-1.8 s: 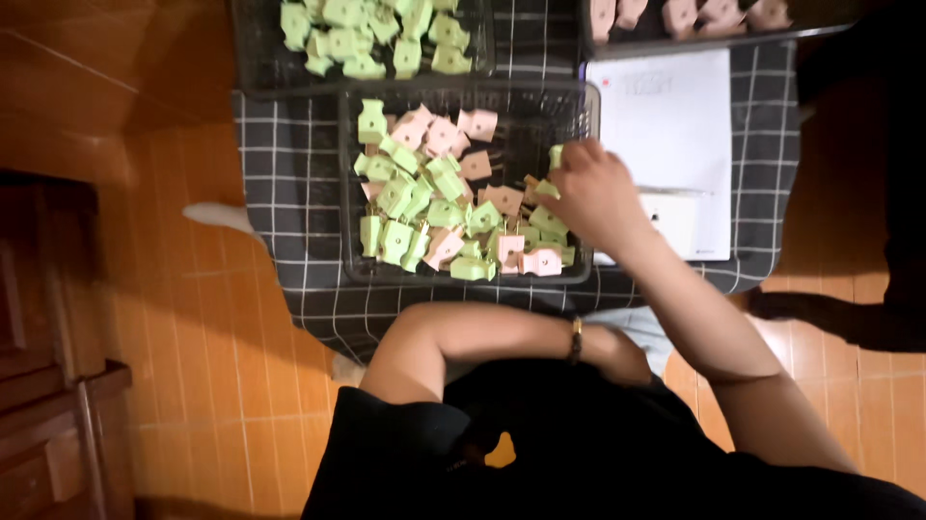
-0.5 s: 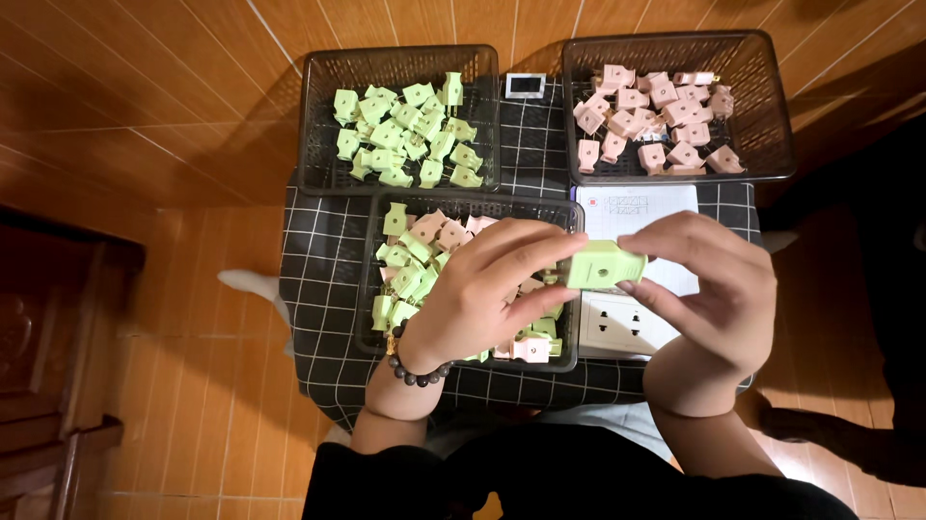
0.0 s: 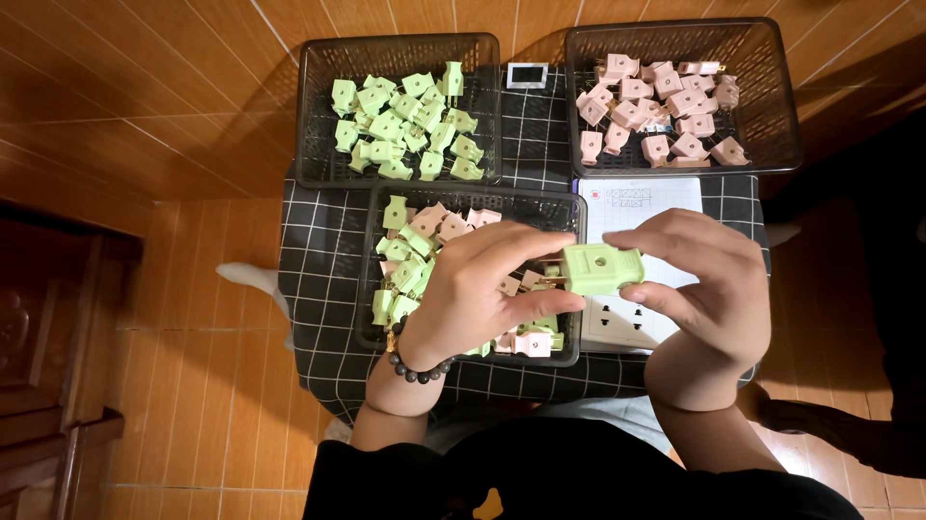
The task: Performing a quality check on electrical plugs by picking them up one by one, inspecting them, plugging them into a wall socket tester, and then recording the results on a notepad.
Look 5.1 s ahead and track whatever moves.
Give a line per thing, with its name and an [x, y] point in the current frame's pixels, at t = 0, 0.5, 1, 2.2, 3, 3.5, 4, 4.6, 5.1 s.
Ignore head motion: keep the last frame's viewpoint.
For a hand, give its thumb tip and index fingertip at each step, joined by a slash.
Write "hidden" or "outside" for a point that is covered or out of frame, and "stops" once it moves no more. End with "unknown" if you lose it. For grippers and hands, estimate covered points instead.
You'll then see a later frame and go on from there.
left hand: [574, 305]/[566, 240] [574, 276]/[575, 229] [578, 278]/[580, 231] [590, 289]/[580, 243] [569, 273]/[574, 230] [570, 283]/[570, 236] [560, 274]/[564, 232] [558, 264]/[577, 222] [562, 282]/[565, 230]
right hand: [619, 290]/[607, 244] [615, 271]/[623, 226] [599, 302]/[611, 260] [610, 278]/[589, 228] [608, 282]/[614, 232] [606, 281]/[613, 232] [608, 288]/[629, 238] [597, 295]/[615, 259] [611, 296]/[625, 242]

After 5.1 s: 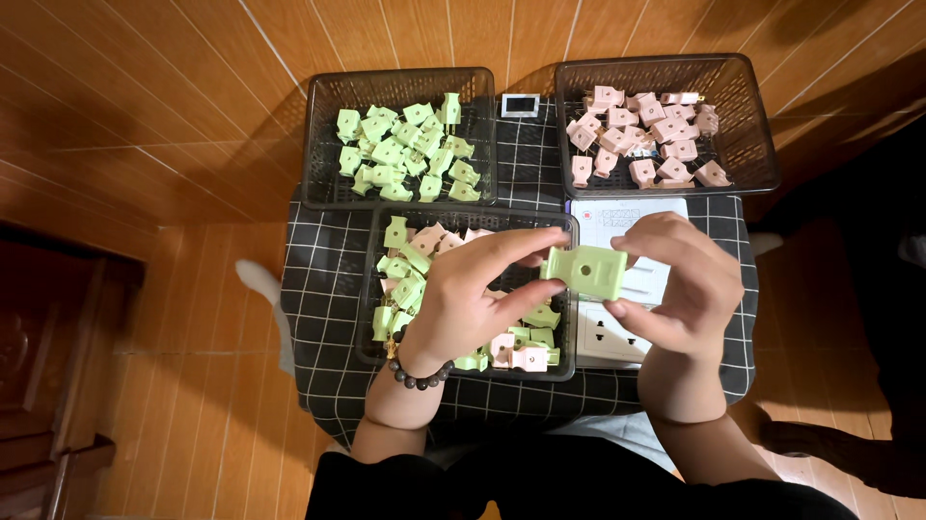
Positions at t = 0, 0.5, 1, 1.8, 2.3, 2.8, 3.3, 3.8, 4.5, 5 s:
green electrical plug: [584, 270] [578, 282] [581, 268] [578, 269] [579, 269] [553, 254] [584, 271] [586, 252] [587, 262] [585, 253]
left hand: [552, 284]/[553, 234] [547, 300]/[544, 248] [548, 288]/[546, 246] [546, 290]/[542, 242] [568, 297]/[565, 237] [558, 272]/[557, 220] [574, 284]/[578, 234] [574, 274]/[565, 223] [571, 287]/[565, 232] [570, 276]/[568, 226]
right hand: [599, 297]/[609, 247] [587, 308]/[592, 261] [597, 286]/[609, 244] [595, 292]/[600, 247] [590, 290]/[602, 243] [592, 269]/[608, 213] [579, 291]/[590, 256] [609, 265]/[617, 235] [608, 272]/[614, 240] [602, 259]/[612, 236]

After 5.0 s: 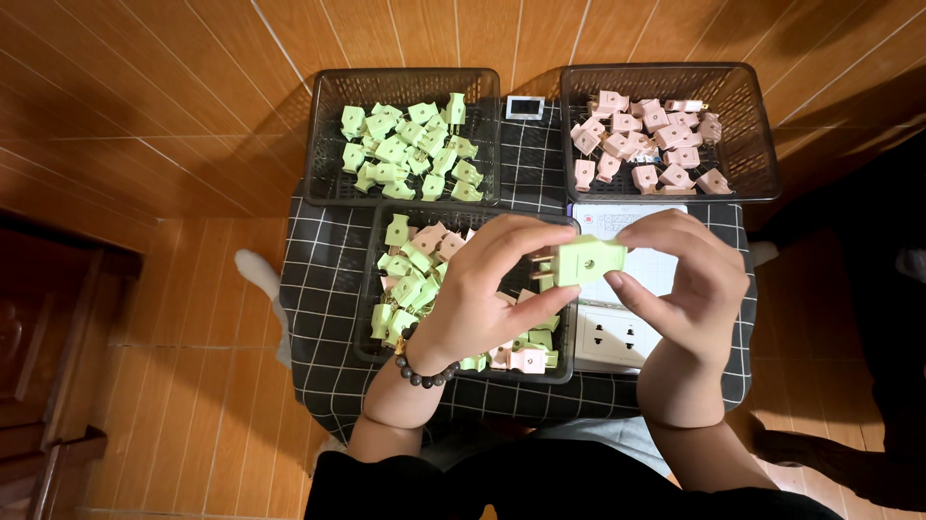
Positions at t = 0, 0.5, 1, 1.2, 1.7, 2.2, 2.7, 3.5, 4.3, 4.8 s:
green electrical plug: [589, 260] [570, 269] [583, 262] [584, 262] [573, 269] [587, 266] [566, 270] [570, 270] [618, 299] [591, 314]
left hand: [573, 282]/[572, 232] [578, 294]/[568, 240] [569, 283]/[573, 239] [569, 280]/[573, 235] [580, 292]/[578, 238] [554, 272]/[576, 241] [569, 282]/[569, 235] [571, 282]/[572, 237] [600, 326]/[613, 278] [578, 329]/[576, 311]
right hand: [605, 266]/[616, 243] [581, 275]/[581, 246] [596, 270]/[607, 248] [593, 271]/[608, 249] [581, 271]/[573, 237] [602, 266]/[601, 248] [599, 279]/[591, 240] [602, 280]/[610, 255] [636, 301]/[640, 276] [600, 353]/[624, 304]

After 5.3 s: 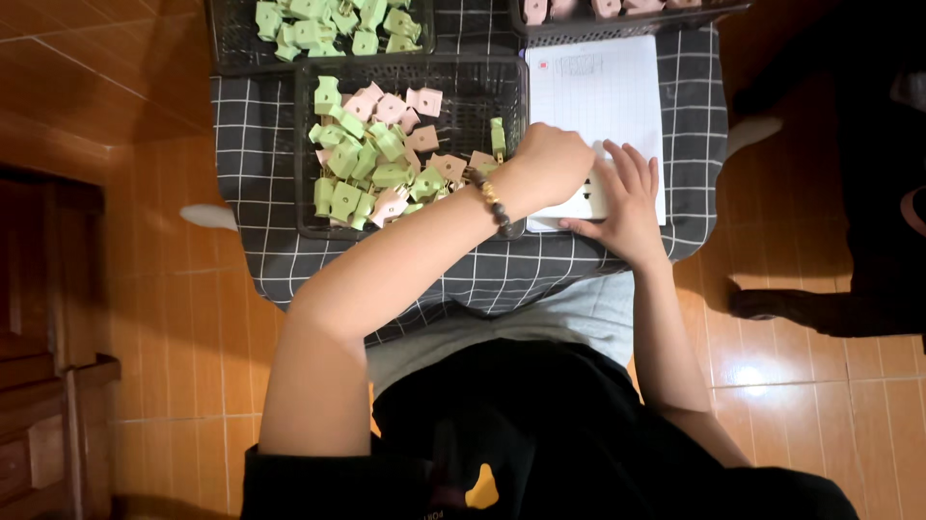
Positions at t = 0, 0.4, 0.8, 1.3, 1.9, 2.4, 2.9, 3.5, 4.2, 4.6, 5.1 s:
green electrical plug: [563, 172] [574, 169] [586, 166] hidden hidden [609, 184] [458, 59] hidden hidden hidden hidden
pen with green cap: hidden hidden hidden hidden hidden hidden hidden [630, 151] [688, 71] [665, 74] [656, 67]
left hand: [567, 171]/[557, 181] [573, 184]/[565, 191] [576, 179]/[593, 141] [591, 195]/[590, 187] [648, 192]/[633, 166] [595, 206]/[588, 178] [490, 89]/[450, 44] [554, 311]/[579, 284] [591, 330]/[589, 323] [597, 330]/[593, 333] [595, 340]/[587, 344]
right hand: [553, 226]/[585, 160] [554, 225]/[584, 162] [555, 229]/[586, 169] [555, 225]/[592, 168] [571, 225]/[597, 180] [559, 228]/[598, 167] [592, 212]/[630, 154] [651, 171]/[656, 171] [636, 56]/[639, 57] [627, 66]/[629, 64] [627, 59]/[631, 58]

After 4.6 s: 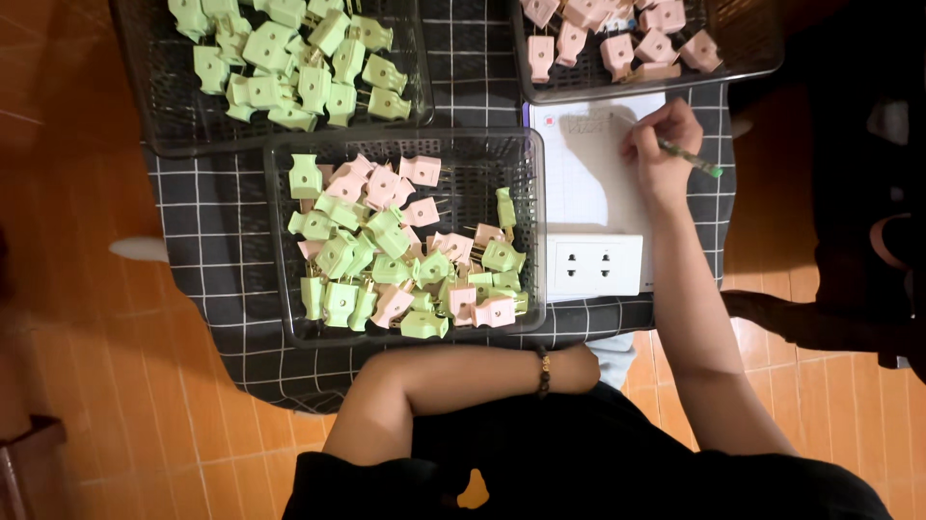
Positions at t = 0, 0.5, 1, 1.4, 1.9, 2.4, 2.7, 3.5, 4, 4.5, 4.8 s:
green electrical plug: [505, 208] [505, 208] [505, 208] [505, 208] [494, 213] [481, 220] [584, 352] [547, 362] [542, 365] [544, 382] [535, 363]
pen with green cap: [673, 147] [665, 141] [666, 159] [586, 226] [607, 250] hidden hidden hidden hidden hidden hidden
left hand: [587, 367]/[583, 370] [585, 377]/[576, 379] [582, 374]/[575, 376] [598, 393]/[589, 378] [568, 374]/[576, 366] [592, 396]/[585, 403] outside [513, 417]/[498, 396] [500, 383]/[502, 380] [513, 406]/[500, 385] [495, 372]/[508, 366]
right hand: [630, 131]/[632, 130] [630, 125]/[637, 128] [632, 131]/[638, 132] [600, 234]/[591, 219] [493, 236]/[468, 208] [484, 240]/[458, 215] [596, 399]/[577, 343] [590, 377]/[597, 310] [560, 377]/[578, 339] [561, 417]/[571, 346] [547, 377]/[567, 353]

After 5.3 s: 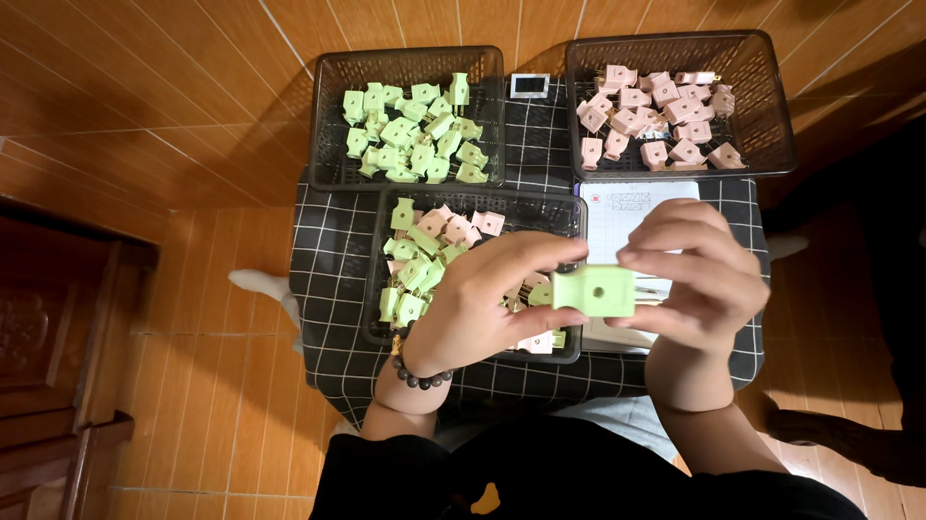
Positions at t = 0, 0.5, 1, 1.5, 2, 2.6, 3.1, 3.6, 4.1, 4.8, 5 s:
green electrical plug: [595, 290] [605, 296] [597, 279] [596, 278] [590, 274] [605, 311] [599, 308] [591, 300] [584, 280] [593, 276] [594, 269]
left hand: [577, 319]/[575, 250] [601, 331]/[604, 257] [574, 285]/[591, 252] [580, 304]/[565, 248] [562, 280]/[579, 252] [585, 330]/[588, 283] [586, 334]/[576, 274] [583, 324]/[579, 275] [578, 305]/[580, 245] [568, 293]/[582, 255] [563, 280]/[573, 235]
right hand: [607, 319]/[620, 257] [596, 328]/[615, 275] [605, 301]/[608, 257] [610, 294]/[606, 257] [602, 294]/[624, 250] [608, 346]/[628, 302] [608, 336]/[616, 285] [599, 300]/[597, 263] [601, 300]/[587, 247] [590, 288]/[604, 256] [581, 300]/[607, 268]

